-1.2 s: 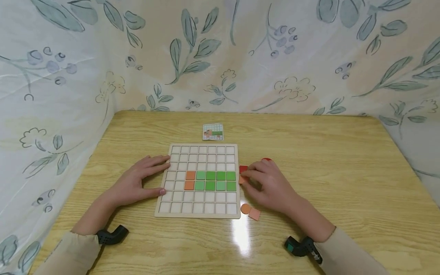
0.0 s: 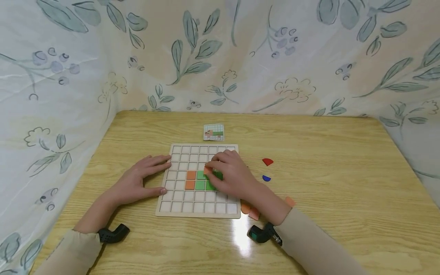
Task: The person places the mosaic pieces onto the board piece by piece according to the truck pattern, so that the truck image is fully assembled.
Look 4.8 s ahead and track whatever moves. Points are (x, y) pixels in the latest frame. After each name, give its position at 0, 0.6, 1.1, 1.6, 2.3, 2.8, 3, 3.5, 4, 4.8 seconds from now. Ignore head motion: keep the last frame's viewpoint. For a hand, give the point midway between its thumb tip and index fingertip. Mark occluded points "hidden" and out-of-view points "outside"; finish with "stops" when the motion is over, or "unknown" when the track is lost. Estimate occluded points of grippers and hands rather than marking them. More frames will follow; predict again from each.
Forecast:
orange square tile: (207, 171) (195, 167) stops
right hand: (207, 172) (194, 168) (191, 167) (191, 168) (192, 168) (199, 168) (205, 168) (226, 168) (246, 167) (269, 164)

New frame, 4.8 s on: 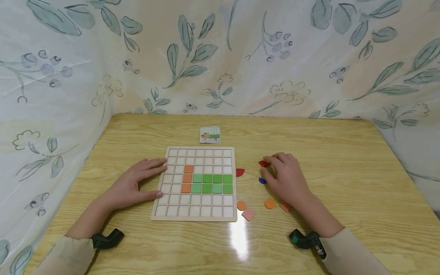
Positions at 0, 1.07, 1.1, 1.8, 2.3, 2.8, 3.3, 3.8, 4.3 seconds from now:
red quarter-circle tile: (263, 163) (259, 163) (257, 163) (231, 171) (212, 175) (197, 175) (183, 173) (178, 170) (179, 171)
right hand: (265, 166) (261, 165) (260, 165) (233, 171) (213, 177) (199, 176) (185, 174) (178, 169) (178, 170)

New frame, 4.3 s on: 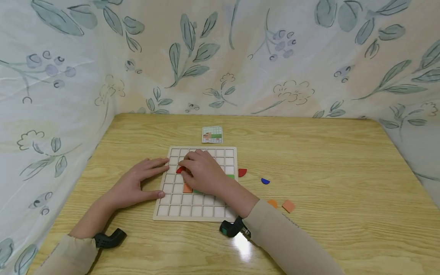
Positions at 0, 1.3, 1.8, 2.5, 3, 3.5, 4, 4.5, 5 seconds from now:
right hand: (181, 169) (186, 172) (200, 177) (228, 174) (242, 174) (243, 174) (249, 168) (244, 171) (236, 168)

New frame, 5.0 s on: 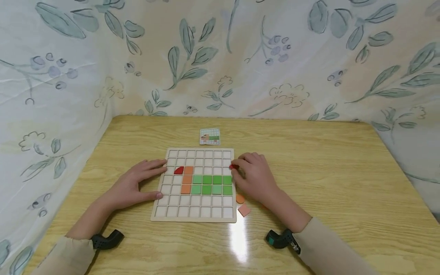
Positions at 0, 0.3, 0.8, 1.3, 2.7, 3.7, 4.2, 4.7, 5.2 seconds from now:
red quarter-circle tile: (234, 167) (221, 167) (206, 169) (186, 172) (168, 179) stops
right hand: (233, 168) (222, 170) (205, 170) (186, 175) (167, 180) (181, 182) (193, 186) (215, 186) (235, 184)

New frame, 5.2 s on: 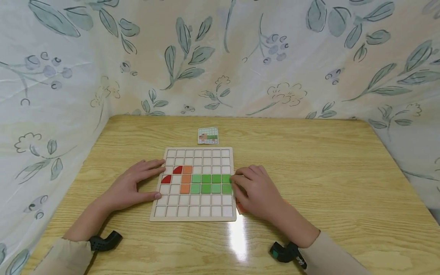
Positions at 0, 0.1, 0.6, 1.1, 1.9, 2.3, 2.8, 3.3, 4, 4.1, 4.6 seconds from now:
blue semicircle tile: (260, 181) (260, 181) (260, 181) (260, 180) (259, 179) (258, 178) (254, 177) (235, 178) (208, 179) (205, 179) (191, 179)
right hand: (234, 183) (239, 182) (257, 180) (257, 181) (258, 180) (258, 180) (253, 178) (235, 179) (208, 179) (205, 179) (189, 180)

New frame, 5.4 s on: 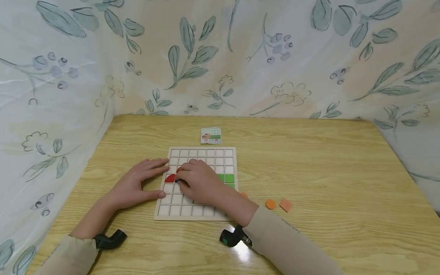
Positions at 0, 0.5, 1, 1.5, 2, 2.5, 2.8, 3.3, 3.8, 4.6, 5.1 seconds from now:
orange square tile: (245, 208) (245, 208) (245, 208) (245, 208) (245, 208) (245, 208) (245, 208) (245, 209) (248, 212) (239, 205) (217, 199)
right hand: (178, 181) (178, 181) (188, 184) (209, 185) (225, 190) (240, 200) (243, 204) (245, 209) (248, 214) (238, 206) (216, 201)

